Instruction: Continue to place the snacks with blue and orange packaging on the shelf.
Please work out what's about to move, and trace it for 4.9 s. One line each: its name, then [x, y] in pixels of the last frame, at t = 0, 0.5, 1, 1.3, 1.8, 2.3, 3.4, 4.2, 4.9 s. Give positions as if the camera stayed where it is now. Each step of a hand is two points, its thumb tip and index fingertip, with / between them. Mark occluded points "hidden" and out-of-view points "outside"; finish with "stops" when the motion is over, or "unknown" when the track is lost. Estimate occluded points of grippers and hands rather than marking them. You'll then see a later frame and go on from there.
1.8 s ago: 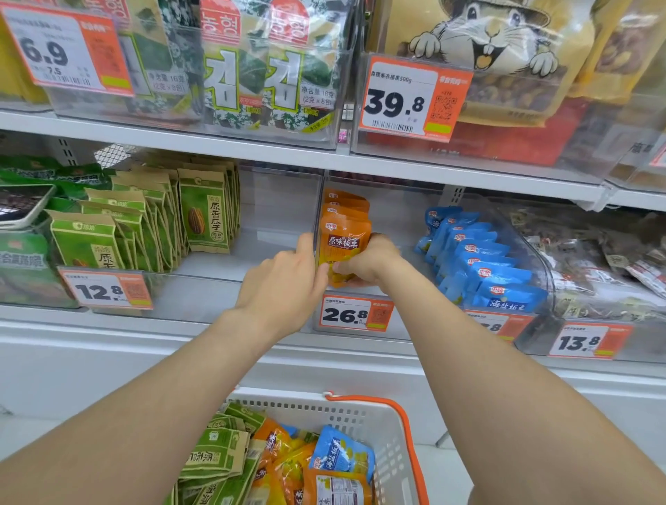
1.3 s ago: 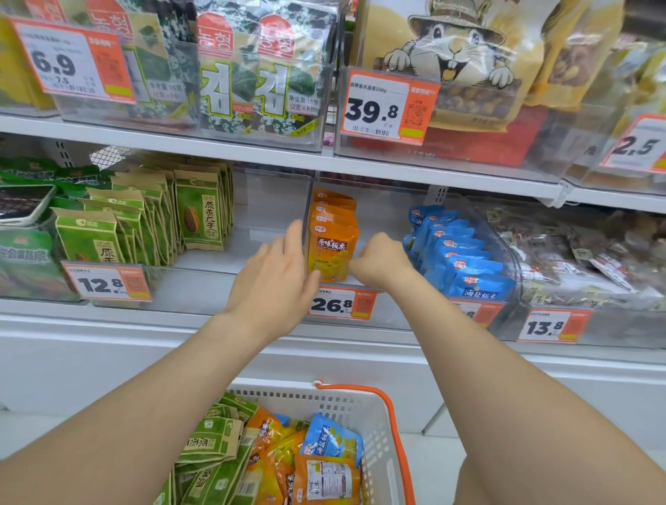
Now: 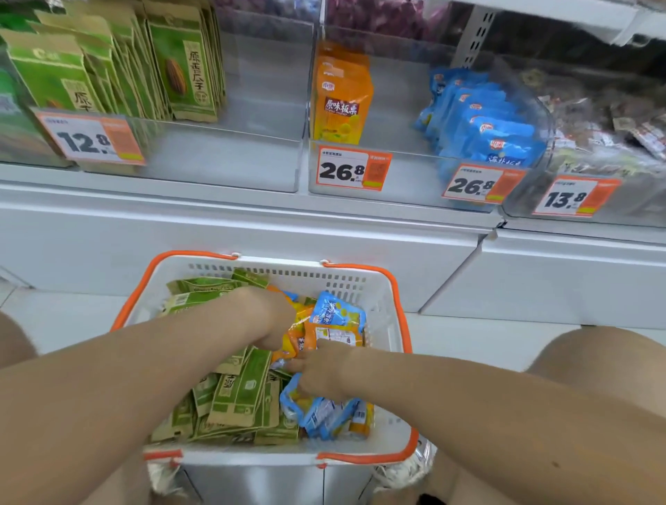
blue snack pouch: [295, 398] [300, 389] [326, 290] [347, 156] [397, 78] [431, 103] [403, 104] [414, 94] [414, 94]
left hand: [271, 331]/[263, 334] [256, 318]/[254, 324] [311, 308]/[299, 286] [351, 185]/[347, 173] [363, 150]/[360, 85] [437, 108]/[422, 79] [404, 102]/[394, 85] [429, 89]/[437, 94] [347, 280]/[349, 286]
right hand: [331, 386]/[312, 387] [321, 370]/[306, 372] [333, 266]/[326, 259] [360, 160]/[366, 135] [417, 78]/[429, 64] [451, 101]/[459, 77] [497, 94]/[485, 103] [478, 95]/[457, 104] [393, 324]/[396, 330]

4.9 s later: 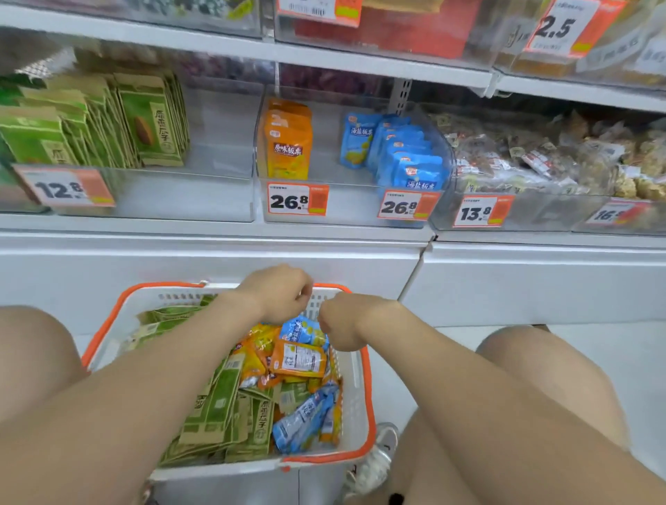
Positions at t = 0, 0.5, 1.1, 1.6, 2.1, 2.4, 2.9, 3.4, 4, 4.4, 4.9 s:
blue snack pouch: [313, 420] [315, 417] [331, 388] [331, 304] [352, 191] [368, 113] [365, 145] stops
left hand: [300, 295]/[304, 301] [300, 393]/[341, 394] [329, 378]/[319, 368] [317, 298]/[311, 282] [351, 203]/[339, 178] [361, 133]/[346, 113] [351, 157]/[340, 139] [359, 152]/[352, 136] [357, 143]/[350, 124] [332, 172]/[335, 168] [297, 311]/[293, 313]
right hand: [342, 329]/[344, 333] [346, 333]/[347, 333] [354, 321]/[353, 324] [339, 270]/[332, 279] [366, 153]/[363, 169] [423, 134]/[403, 131] [413, 139]/[415, 129] [415, 134]/[413, 141] [403, 135]/[403, 132] [364, 196]/[358, 203] [343, 304]/[343, 312]

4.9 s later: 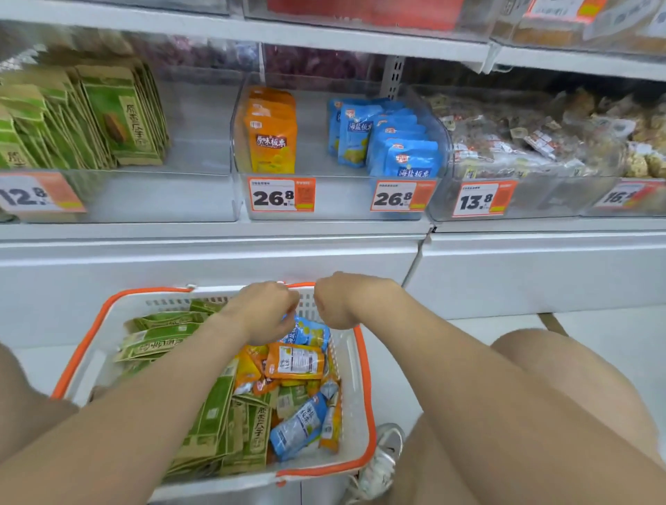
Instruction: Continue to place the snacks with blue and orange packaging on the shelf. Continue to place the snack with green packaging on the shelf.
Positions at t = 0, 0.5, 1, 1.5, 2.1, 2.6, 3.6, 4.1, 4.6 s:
orange snack pouch: [296, 361] [299, 364] [306, 353] [306, 266] [285, 183] [285, 137] [278, 152] stops
left hand: [289, 314]/[285, 316] [264, 360]/[287, 353] [291, 340]/[296, 342] [294, 228]/[301, 232] [266, 150]/[285, 132] [242, 156]/[234, 147] [242, 155]/[232, 134] [231, 240]/[225, 244] [205, 370]/[236, 374]
right hand: [336, 306]/[336, 314] [315, 319]/[306, 316] [327, 291]/[315, 293] [300, 263]/[305, 249] [282, 167]/[292, 148] [283, 133]/[295, 112] [275, 176]/[302, 159] [267, 186]/[264, 181] [270, 322]/[253, 320]

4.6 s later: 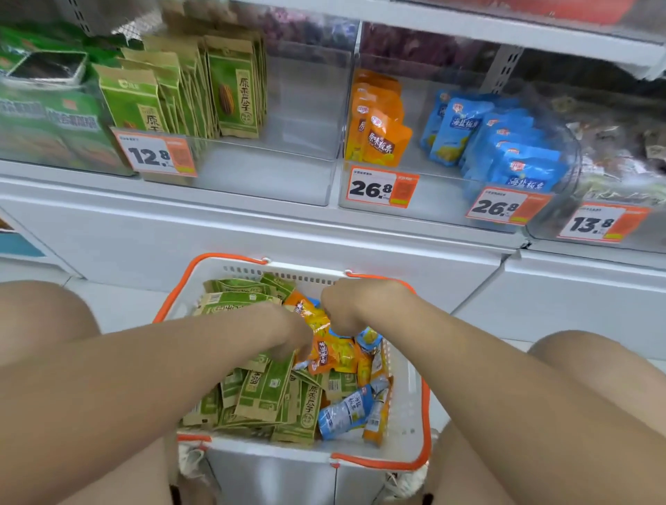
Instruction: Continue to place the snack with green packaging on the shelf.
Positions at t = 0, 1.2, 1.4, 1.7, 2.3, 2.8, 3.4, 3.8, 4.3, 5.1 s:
green snack packet: [265, 385] [318, 317] [326, 289] [338, 254] [327, 210] [312, 199] [239, 63] [227, 100] [227, 94] [233, 105]
left hand: [275, 342]/[299, 351] [317, 293]/[321, 292] [313, 268]/[323, 269] [331, 281]/[355, 245] [319, 168]/[338, 191] [306, 149]/[315, 165] [183, 87]/[164, 52] [190, 106]/[159, 54] [182, 104]/[156, 54] [289, 180]/[282, 182]
right hand: [347, 311]/[337, 308] [334, 284]/[348, 284] [337, 267]/[347, 268] [359, 239]/[351, 238] [334, 179]/[342, 190] [320, 176]/[328, 173] [267, 85]/[264, 53] [238, 101]/[246, 93] [236, 109]/[256, 91] [312, 201]/[307, 201]

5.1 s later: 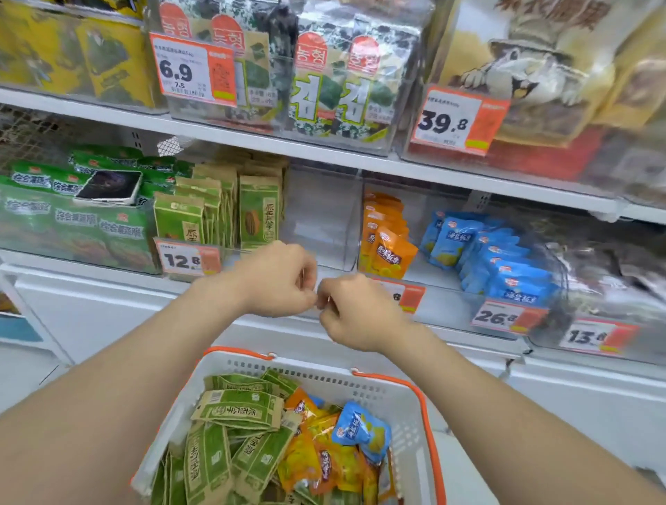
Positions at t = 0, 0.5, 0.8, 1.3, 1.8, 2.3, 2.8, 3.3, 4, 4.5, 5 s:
orange snack pouch: hidden hidden hidden [380, 490] [374, 442] [401, 345] [412, 264] [402, 268] [398, 263] [400, 260] [392, 262]
left hand: [313, 295]/[305, 295] [336, 432]/[331, 428] [334, 431]/[325, 435] [329, 423]/[334, 427] [372, 411]/[373, 386] [377, 313]/[379, 311] [377, 269]/[375, 280] [369, 287]/[374, 270] [367, 279]/[354, 253] stops
right hand: [329, 310]/[324, 309] [384, 432]/[390, 430] [403, 497]/[404, 492] [390, 464]/[381, 462] [371, 399]/[375, 403] [388, 320]/[399, 317] [428, 259]/[436, 250] [398, 263]/[407, 255] [378, 268]/[398, 259] [387, 274]/[396, 261] [383, 273]/[413, 259]

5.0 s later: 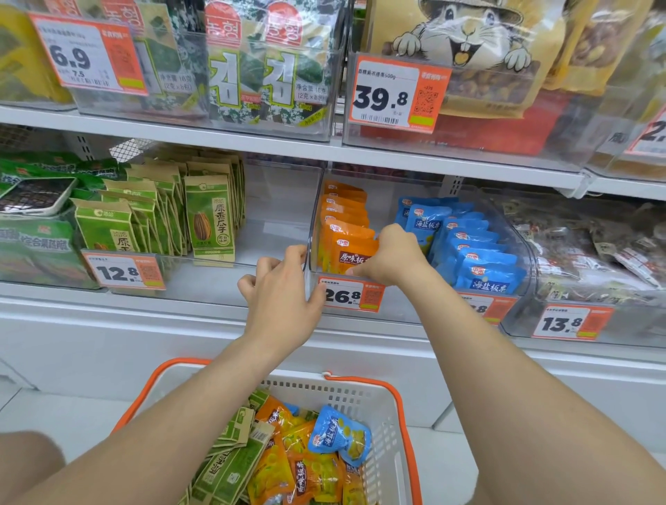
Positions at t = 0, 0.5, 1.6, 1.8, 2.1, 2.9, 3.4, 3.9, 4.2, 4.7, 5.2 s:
orange snack pouch: [352, 257] [345, 250] [339, 257] stops
orange snack pouch: [271, 476] [271, 476] [271, 476] [271, 476] [271, 476] [280, 491] [346, 416] [342, 323] [341, 290] [386, 244] [356, 261]
left hand: [322, 275]/[306, 249] [323, 275]/[307, 248] [321, 286]/[299, 253] [312, 285]/[301, 285] [313, 391]/[310, 386] [278, 474]/[299, 466] [349, 385]/[347, 380] [305, 306]/[315, 317] [297, 283]/[313, 286] [314, 275]/[329, 249] [318, 269]/[332, 243]
right hand: [343, 269]/[374, 251] [330, 264]/[358, 246] [330, 257]/[369, 245] [355, 274]/[356, 277] [347, 422]/[339, 406] [328, 444]/[334, 445] [375, 389]/[383, 387] [353, 323]/[364, 320] [376, 283]/[364, 263] [394, 238]/[386, 226] [355, 259]/[360, 255]

